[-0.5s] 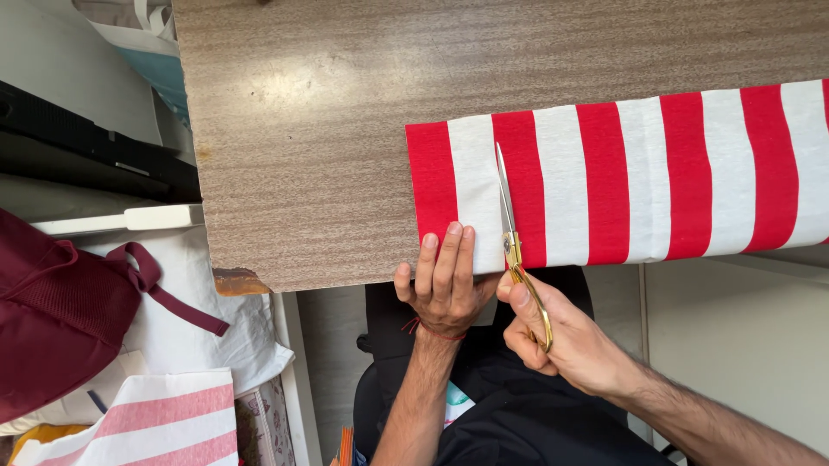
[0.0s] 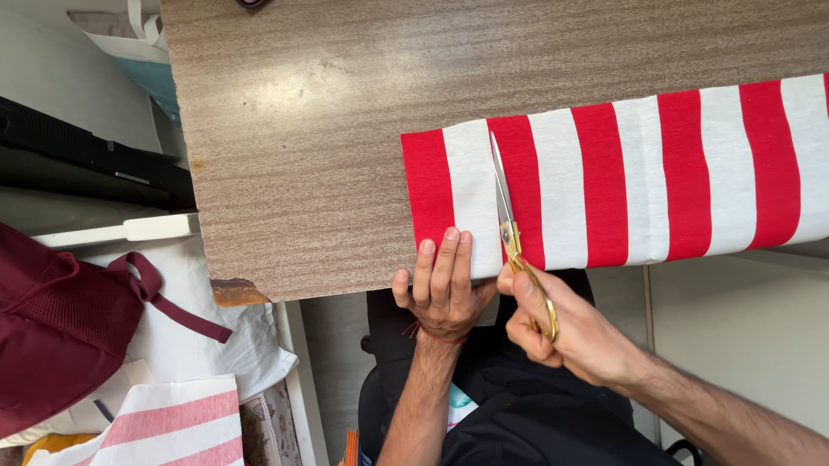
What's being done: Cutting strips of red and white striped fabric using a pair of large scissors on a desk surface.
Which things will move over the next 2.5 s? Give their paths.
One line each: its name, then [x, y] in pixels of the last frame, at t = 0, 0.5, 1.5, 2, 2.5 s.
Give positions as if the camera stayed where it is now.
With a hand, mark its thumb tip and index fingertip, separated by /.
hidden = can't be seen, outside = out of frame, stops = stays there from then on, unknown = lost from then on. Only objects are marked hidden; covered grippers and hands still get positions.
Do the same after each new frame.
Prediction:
large gold-handled scissors: [510, 237] [507, 228] [507, 206] [504, 195] [506, 185]
right hand: [516, 279]/[505, 304] [502, 271]/[506, 301] [512, 239]/[489, 273] [515, 226]/[486, 262] [527, 213]/[495, 251]

